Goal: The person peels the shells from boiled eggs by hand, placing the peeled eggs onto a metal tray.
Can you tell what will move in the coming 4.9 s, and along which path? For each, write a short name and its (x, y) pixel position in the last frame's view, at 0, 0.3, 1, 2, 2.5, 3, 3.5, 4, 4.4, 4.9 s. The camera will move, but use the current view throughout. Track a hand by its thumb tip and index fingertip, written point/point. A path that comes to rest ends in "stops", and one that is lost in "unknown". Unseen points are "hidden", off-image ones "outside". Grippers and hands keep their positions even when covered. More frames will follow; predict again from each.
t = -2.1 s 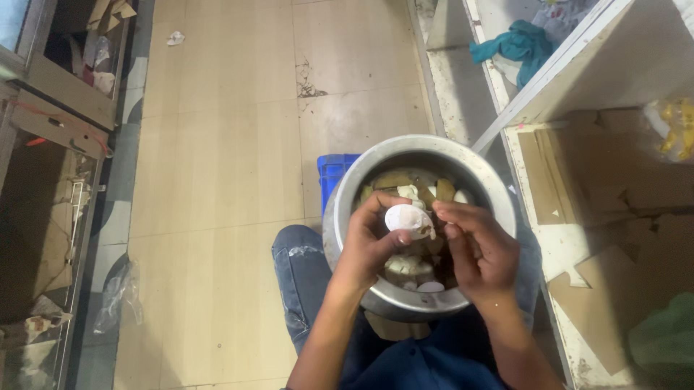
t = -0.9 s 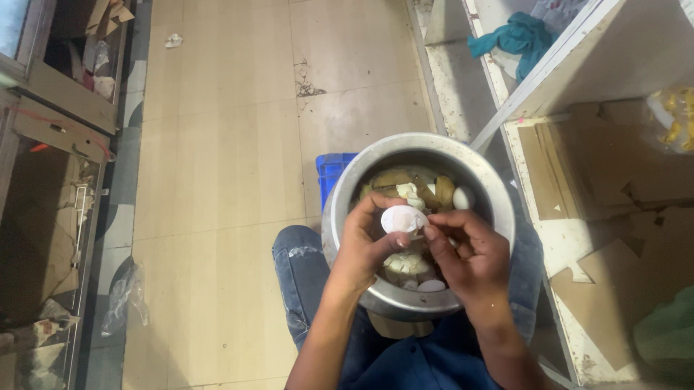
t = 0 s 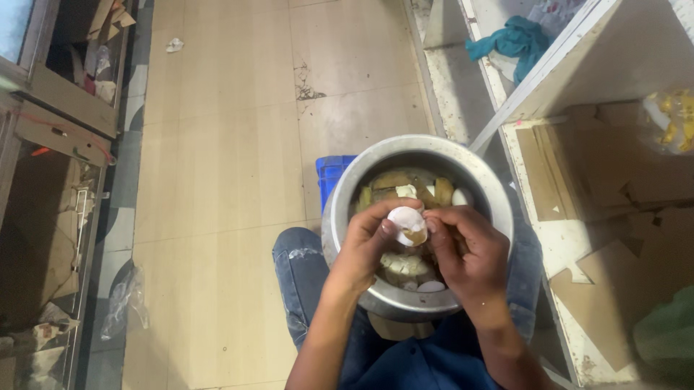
left hand: (391, 219)/(415, 205) (395, 221)/(416, 200) (398, 225)/(404, 183) (406, 230)/(409, 205) (409, 230)/(415, 209) (402, 225)/(416, 207) (399, 224)/(401, 204) (404, 236)/(400, 208) (399, 235)/(397, 207) (405, 237)/(403, 210)
right hand: (431, 223)/(431, 215) (418, 231)/(427, 213) (447, 215)/(447, 205) (426, 233)/(432, 219) (428, 243)/(428, 226) (429, 248)/(427, 233) (436, 245)/(442, 238) (428, 239)/(434, 233) (432, 240)/(435, 228) (438, 234)/(438, 230)

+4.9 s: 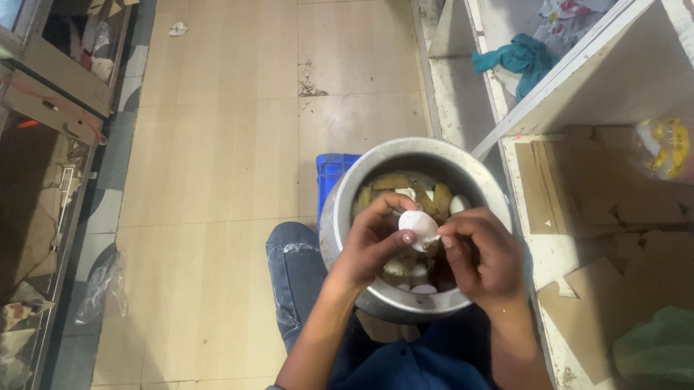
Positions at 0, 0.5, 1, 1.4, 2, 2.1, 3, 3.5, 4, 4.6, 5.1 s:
left hand: (415, 235)/(413, 209) (413, 234)/(410, 207) (410, 231)/(405, 204) (419, 244)/(411, 208) (426, 247)/(401, 212) (427, 247)/(400, 209) (421, 245)/(412, 207) (408, 237)/(409, 216) (407, 240)/(417, 219) (415, 239)/(407, 209) (424, 247)/(426, 212)
right hand: (447, 233)/(447, 230) (433, 245)/(439, 232) (435, 252)/(439, 246) (426, 243)/(436, 229) (427, 242)/(430, 225) (427, 238)/(432, 227) (432, 236)/(439, 230) (428, 240)/(436, 227) (441, 236)/(441, 228) (430, 234)/(430, 227) (436, 242)/(437, 230)

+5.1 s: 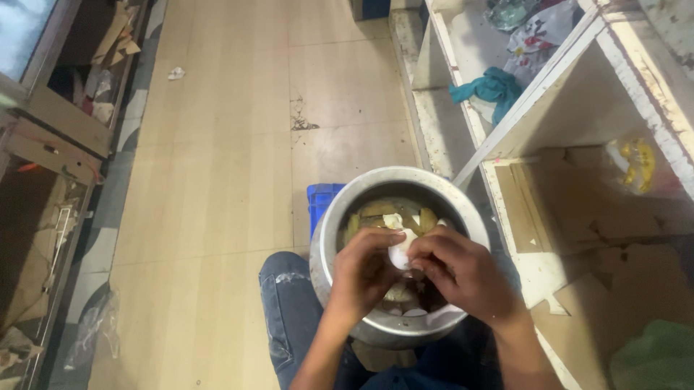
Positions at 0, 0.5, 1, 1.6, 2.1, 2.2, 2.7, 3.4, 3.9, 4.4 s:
left hand: (404, 271)/(402, 237) (404, 269)/(397, 233) (398, 267)/(400, 233) (403, 266)/(399, 230) (399, 269)/(396, 232) (398, 272)/(398, 233) (403, 273)/(400, 236) (407, 266)/(402, 231) (401, 266)/(391, 227) (396, 262)/(391, 226)
right hand: (414, 265)/(413, 254) (419, 263)/(419, 256) (412, 263)/(416, 259) (421, 248)/(421, 242) (415, 249)/(418, 240) (419, 247)/(422, 238) (420, 251)/(422, 246) (427, 244)/(429, 241) (415, 255)/(418, 231) (407, 254)/(414, 247)

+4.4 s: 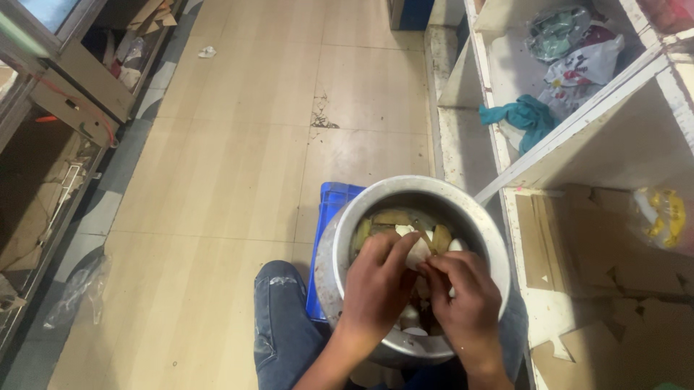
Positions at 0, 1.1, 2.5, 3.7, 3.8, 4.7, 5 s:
left hand: (412, 271)/(415, 234) (428, 276)/(424, 236) (430, 288)/(427, 242) (425, 252)/(411, 234) (421, 247)/(421, 232) (430, 271)/(426, 247) (432, 277)/(427, 246)
right hand: (424, 266)/(433, 260) (423, 271)/(434, 244) (426, 265)/(437, 254) (418, 285)/(417, 246) (423, 270)/(420, 240) (430, 262)/(431, 243) (436, 257)/(434, 256)

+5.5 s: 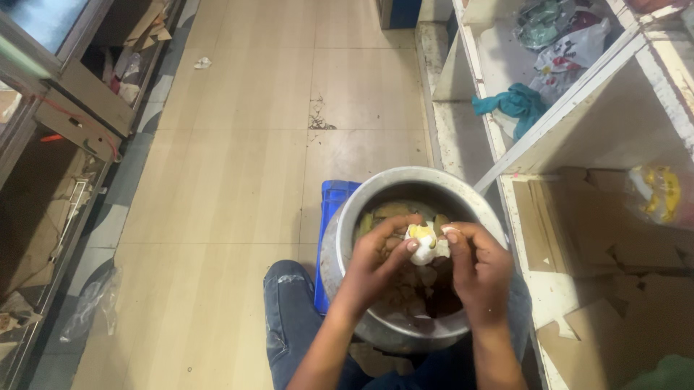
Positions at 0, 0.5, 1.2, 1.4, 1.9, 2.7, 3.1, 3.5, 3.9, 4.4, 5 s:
white boiled egg: (421, 243) (408, 234) (410, 238) (406, 239) (402, 233) (401, 237) (408, 238) (412, 242) (412, 232) stops
left hand: (416, 244)/(421, 220) (414, 240)/(415, 208) (416, 244)/(421, 225) (410, 237)/(421, 227) (416, 239)/(410, 227) (417, 240)/(407, 231) (416, 242)/(420, 229) (408, 234)/(425, 215) (411, 237)/(417, 199) (403, 231)/(412, 196) (409, 237)/(414, 204)
right hand: (451, 232)/(446, 228) (449, 239)/(444, 225) (428, 256)/(421, 228) (418, 253)/(422, 243) (409, 259)/(412, 224) (427, 247)/(421, 228) (417, 242)/(421, 229) (435, 235)/(433, 229) (449, 235)/(449, 226) (412, 248)/(424, 227) (426, 239)/(429, 226)

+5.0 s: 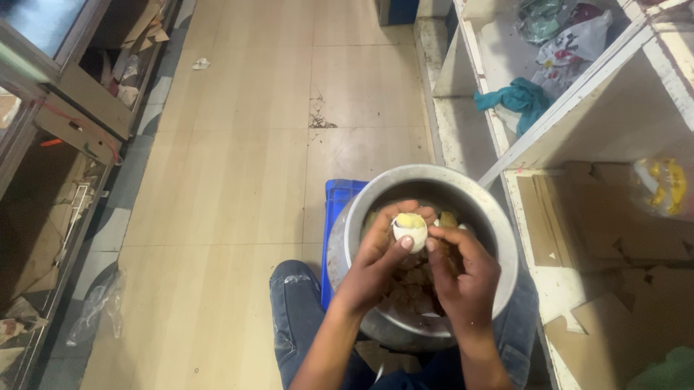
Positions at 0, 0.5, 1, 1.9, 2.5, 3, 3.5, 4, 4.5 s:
left hand: (411, 239)/(415, 204) (412, 236)/(413, 214) (408, 236)/(414, 216) (417, 247)/(412, 220) (410, 243)/(408, 197) (422, 238)/(421, 202) (405, 229)/(420, 215) (405, 230)/(414, 206) (406, 228)/(413, 207)

